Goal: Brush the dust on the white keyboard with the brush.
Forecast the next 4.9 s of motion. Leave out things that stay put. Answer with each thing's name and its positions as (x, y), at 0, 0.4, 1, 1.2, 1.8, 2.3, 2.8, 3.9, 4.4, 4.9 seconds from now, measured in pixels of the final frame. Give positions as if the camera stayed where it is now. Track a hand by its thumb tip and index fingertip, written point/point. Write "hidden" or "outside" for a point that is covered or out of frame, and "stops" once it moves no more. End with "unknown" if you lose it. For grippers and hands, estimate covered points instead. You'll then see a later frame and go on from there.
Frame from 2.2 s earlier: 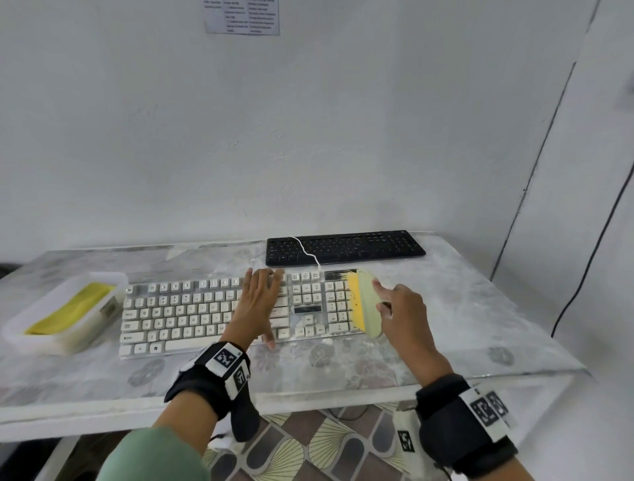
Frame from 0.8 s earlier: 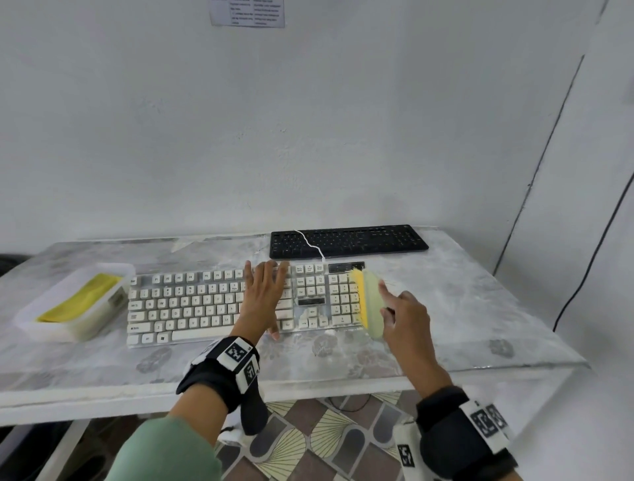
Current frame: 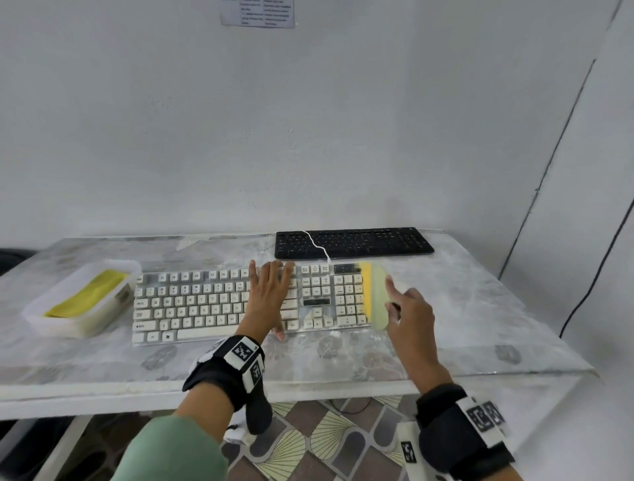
pale green brush with yellow bristles: (375, 296) (378, 283) (376, 305) (384, 305) (345, 261) (357, 261) (364, 265) (375, 256) (389, 248) (392, 252)
right hand: (389, 303)/(389, 272) (395, 285)/(396, 253) (391, 306)/(386, 276) (402, 298)/(389, 272) (349, 238)/(331, 242) (364, 238)/(345, 240) (362, 242)/(345, 244) (358, 240)/(361, 239) (379, 227)/(367, 229) (387, 225)/(368, 226)

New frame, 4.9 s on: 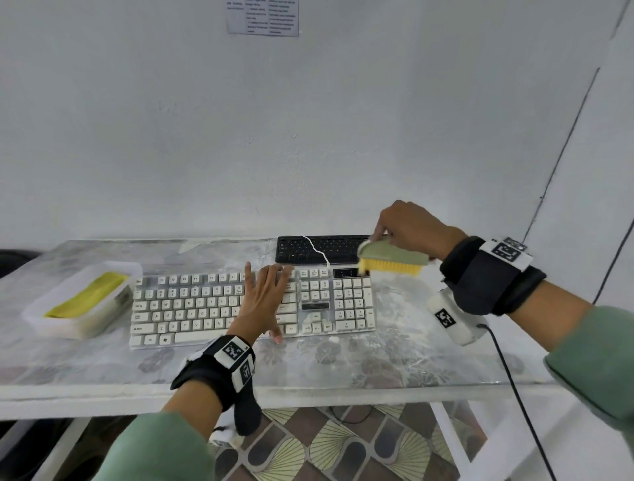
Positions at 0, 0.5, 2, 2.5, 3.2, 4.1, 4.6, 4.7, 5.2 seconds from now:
pale green brush with yellow bristles: (392, 257) (397, 251) (365, 310) (365, 302) (352, 267) (341, 271) (343, 287) (343, 268) (340, 285)
right hand: (387, 230)/(368, 231) (412, 234)/(388, 218) (379, 307)/(380, 278) (380, 296)/(381, 266) (369, 264)/(371, 237) (358, 259)/(359, 233) (356, 272)/(350, 250) (359, 261)/(358, 234) (356, 279)/(353, 251)

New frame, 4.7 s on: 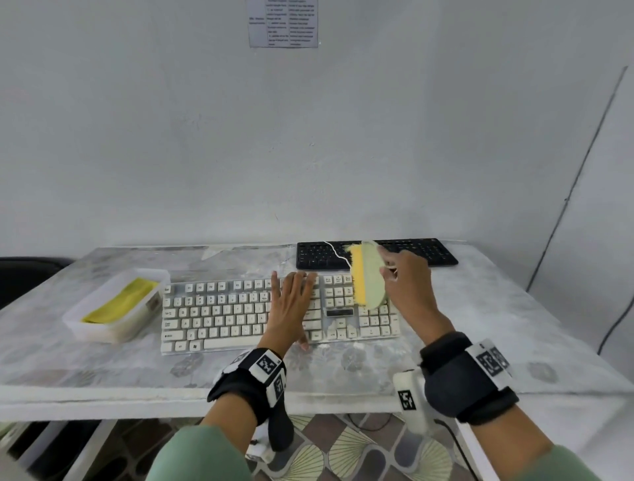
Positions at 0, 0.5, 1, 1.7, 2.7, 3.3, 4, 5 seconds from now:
pale green brush with yellow bristles: (369, 275) (366, 292) (371, 295) (385, 310) (371, 277) (351, 289) (358, 314) (357, 305)
right hand: (385, 268)/(383, 241) (383, 286)/(378, 258) (385, 289)/(380, 263) (399, 298)/(395, 273) (388, 268)/(387, 242) (367, 282)/(364, 257) (374, 307)/(367, 286) (372, 291)/(359, 272)

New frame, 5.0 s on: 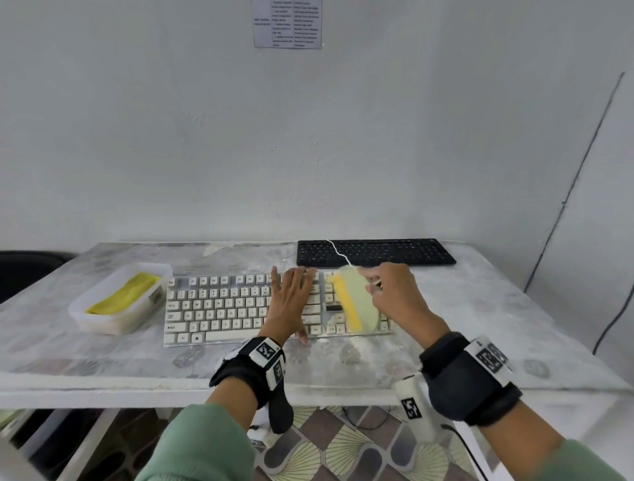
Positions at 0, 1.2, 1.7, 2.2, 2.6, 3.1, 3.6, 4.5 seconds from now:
pale green brush with yellow bristles: (356, 300) (357, 300) (341, 283) (328, 299) (352, 327) (344, 312) (356, 309) (335, 286)
left hand: (311, 338)/(309, 266) (310, 334)/(309, 270) (310, 335)/(308, 271) (311, 336)/(305, 271) (311, 336)/(306, 269) (312, 336)/(306, 270) (311, 336)/(305, 270) (308, 336)/(305, 285)
right hand: (371, 287)/(358, 268) (349, 278)/(355, 292) (353, 255)/(338, 248) (340, 283)/(334, 264) (356, 292)/(342, 285) (347, 282)/(337, 284) (354, 284)/(351, 300) (325, 272)/(332, 276)

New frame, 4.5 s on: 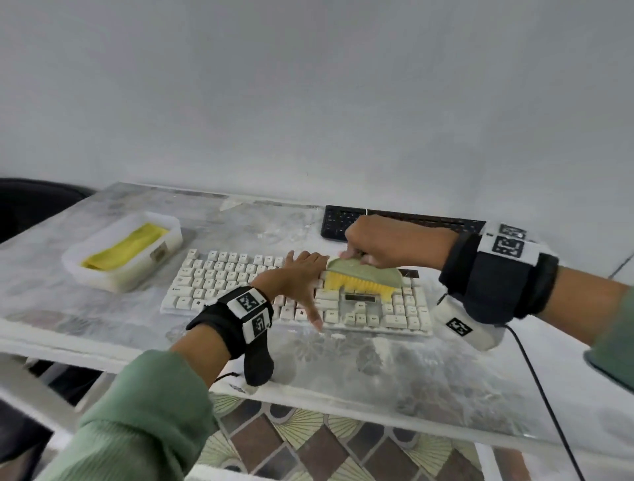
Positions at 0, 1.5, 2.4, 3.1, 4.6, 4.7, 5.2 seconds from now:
pale green brush with yellow bristles: (363, 277) (391, 276) (362, 236) (352, 286) (389, 280) (393, 290) (391, 269)
left hand: (322, 326)/(327, 263) (325, 330)/(329, 254) (326, 329)/(330, 253) (326, 329)/(329, 257) (327, 329)/(329, 254) (329, 330)/(329, 253) (331, 311)/(333, 236)
right hand: (353, 258)/(360, 263) (373, 249)/(370, 264) (380, 215)/(372, 198) (366, 263)/(359, 258) (405, 265)/(394, 262) (406, 264)/(398, 262) (411, 260)/(404, 240)

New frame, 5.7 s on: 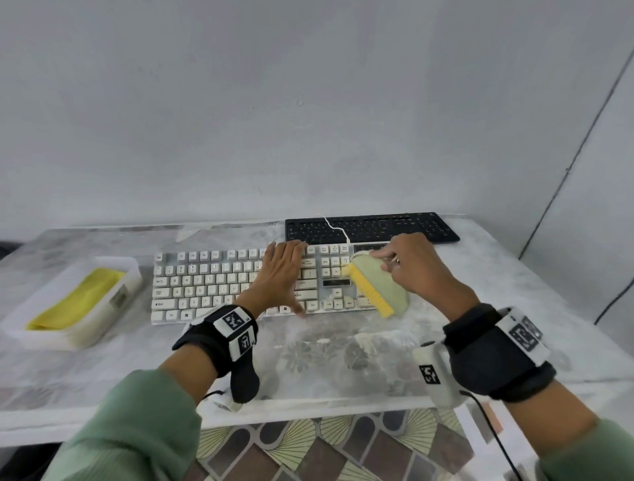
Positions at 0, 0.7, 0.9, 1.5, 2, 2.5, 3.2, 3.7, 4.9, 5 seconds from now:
pale green brush with yellow bristles: (377, 285) (345, 274) (371, 272) (344, 274) (346, 274) (355, 243) (364, 283) (368, 277) (364, 284) (370, 291)
right hand: (382, 263)/(370, 248) (348, 260)/(359, 268) (363, 249)/(368, 264) (345, 256)/(354, 262) (344, 260)/(353, 264) (369, 224)/(359, 213) (372, 265)/(368, 273) (379, 256)/(372, 254) (367, 261)/(362, 263) (370, 272)/(372, 285)

